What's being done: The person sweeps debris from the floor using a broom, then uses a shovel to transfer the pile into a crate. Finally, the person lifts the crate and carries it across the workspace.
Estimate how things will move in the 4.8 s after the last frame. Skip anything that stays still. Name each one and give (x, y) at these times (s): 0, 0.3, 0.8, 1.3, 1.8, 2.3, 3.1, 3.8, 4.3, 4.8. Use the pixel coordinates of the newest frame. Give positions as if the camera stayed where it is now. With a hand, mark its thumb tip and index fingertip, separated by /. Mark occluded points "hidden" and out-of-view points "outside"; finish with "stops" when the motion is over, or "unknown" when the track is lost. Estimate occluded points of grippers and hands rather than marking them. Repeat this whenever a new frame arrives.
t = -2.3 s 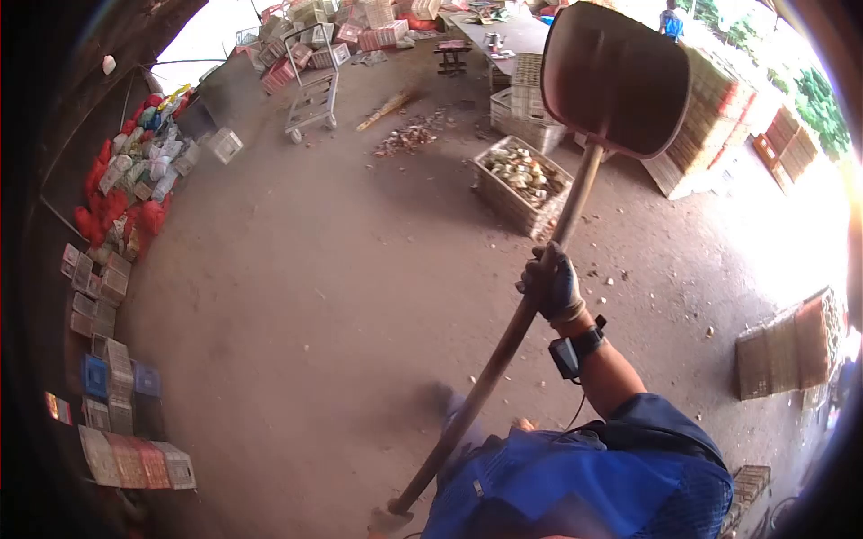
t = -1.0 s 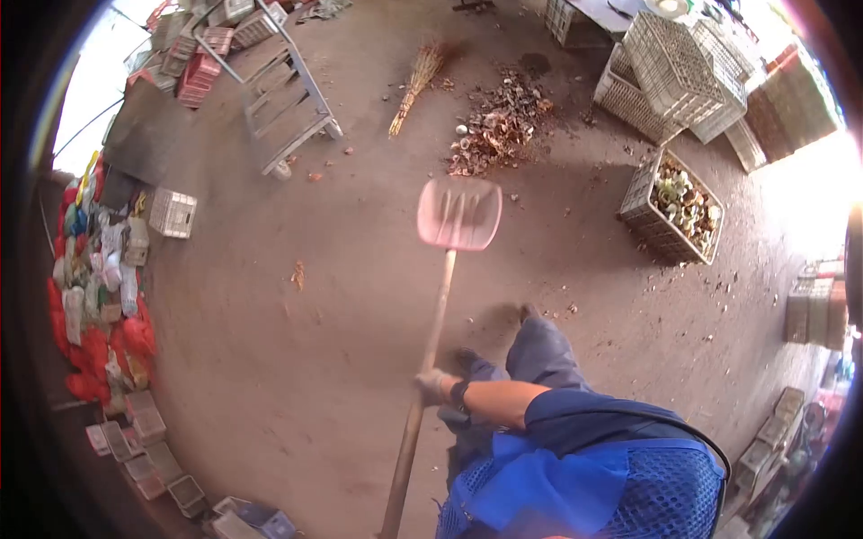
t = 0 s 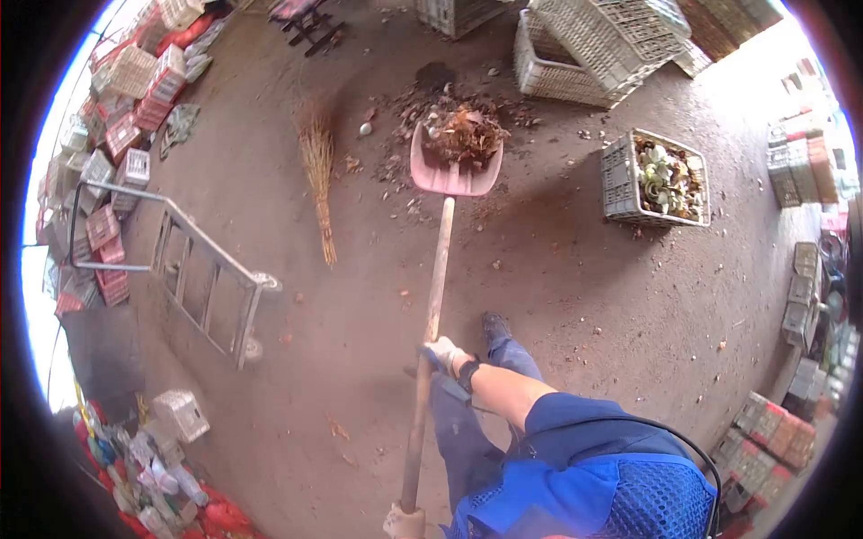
pink shovel with wooden handle: (437, 296) (468, 292) (608, 294) (669, 291) (500, 268) (376, 161) (295, 88) (252, 106) (223, 99) (256, 80)
left hand: (416, 510)/(404, 505) (371, 507)/(361, 498) (370, 432)/(363, 407) (460, 407)/(462, 404) (278, 429)/(278, 415) (220, 302)/(229, 296) (140, 188)/(147, 187) (112, 149)/(116, 145) (109, 121)/(111, 118) (135, 76)/(138, 73)
right hand: (416, 344)/(419, 350) (425, 353)/(427, 359) (551, 308)/(554, 316) (637, 287)/(644, 301) (445, 290)/(448, 296) (381, 150)/(383, 169) (283, 85)/(285, 104) (227, 101)/(222, 110) (213, 98)/(209, 102) (257, 76)/(253, 80)

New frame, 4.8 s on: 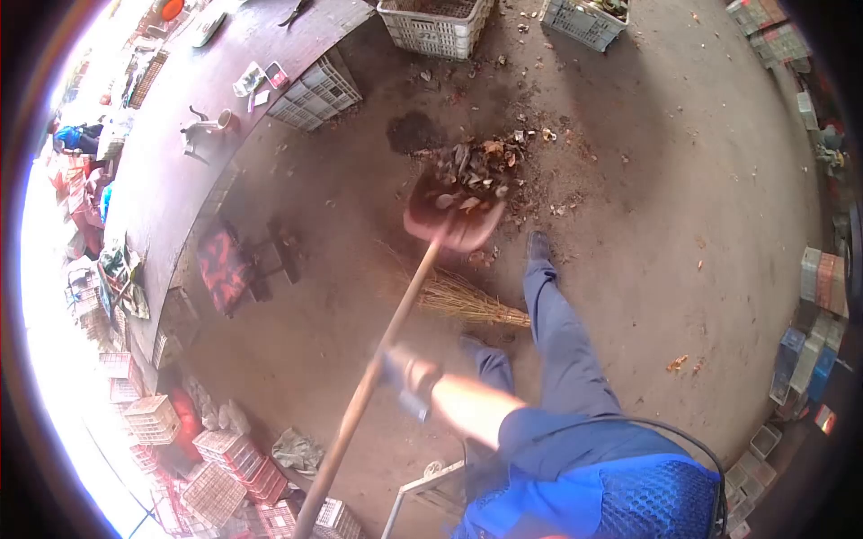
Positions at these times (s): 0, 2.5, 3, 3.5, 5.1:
pink shovel with wooden handle: (386, 345) (469, 287) (597, 96) (608, 115) hidden
left hand: outside/(299, 538) (407, 509)/(386, 499) (624, 266)/(564, 255) (613, 344)/(581, 332) unknown
right hand: (373, 344)/(373, 351) (431, 314)/(430, 330) (572, 94)/(555, 111) (587, 130)/(576, 145) unknown

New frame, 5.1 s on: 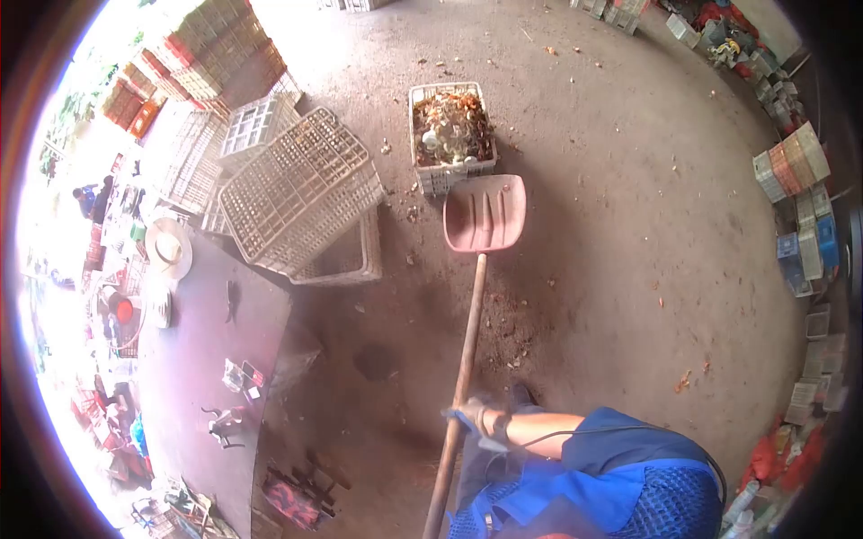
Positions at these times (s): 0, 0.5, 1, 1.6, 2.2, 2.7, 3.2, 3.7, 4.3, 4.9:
pink shovel with wooden handle: hidden hidden (644, 150) (637, 45) (593, 9) outside outside outside outside outside

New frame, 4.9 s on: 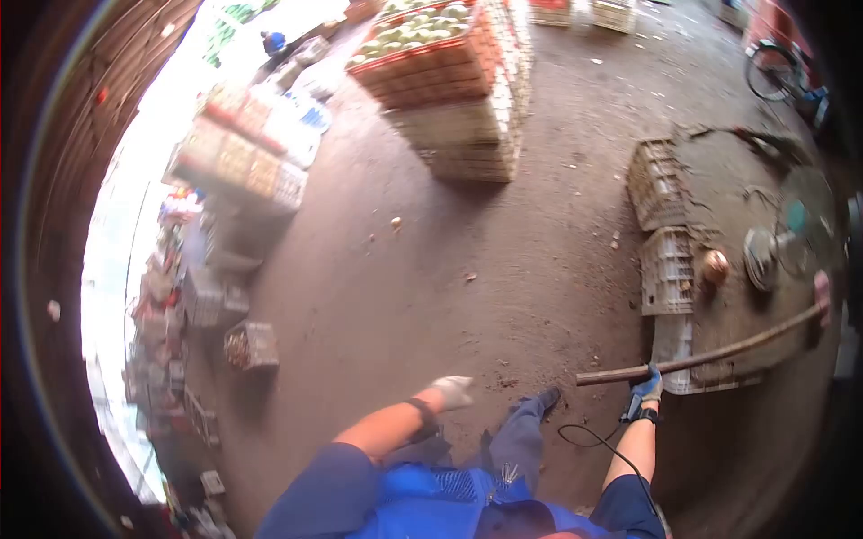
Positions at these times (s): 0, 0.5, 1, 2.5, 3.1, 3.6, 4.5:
pink shovel with wooden handle: (715, 354) (697, 345) (697, 345) (697, 345) hidden hidden hidden
white plastic crate of vegetable scraps: (251, 346) (251, 346) (251, 346) (251, 346) (251, 346) (252, 341) (281, 281)
left hand: (470, 402)/(472, 385) (358, 455)/(354, 451) (346, 483)/(347, 480) (213, 397)/(215, 396) (220, 354)/(225, 358) (232, 349)/(236, 350) (265, 306)/(266, 304)
right hand: (651, 362)/(647, 363) (546, 369)/(543, 368) (442, 375)/(442, 377) (254, 353)/(257, 355) (249, 358)/(258, 356) (261, 342)/(264, 343) (277, 308)/(278, 303)

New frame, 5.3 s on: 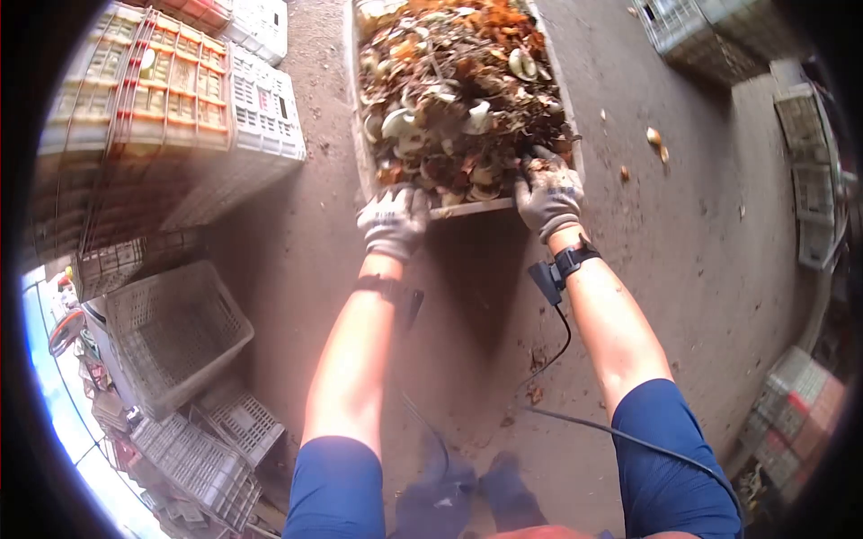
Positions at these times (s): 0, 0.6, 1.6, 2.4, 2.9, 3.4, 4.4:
white plastic crate of vegetable scraps: (461, 97) (469, 85) outside hidden hidden hidden outside
left hand: (418, 196)/(413, 196) (418, 198)/(411, 201) (413, 143)/(402, 144) (421, 52)/(415, 50) (472, 27)/(462, 32) (481, 35)/(462, 31) (454, 15)/(429, 12)
right hand: (520, 182)/(526, 160) (520, 188)/(529, 169) (512, 152)/(522, 135) (513, 62)/(518, 57) unknown

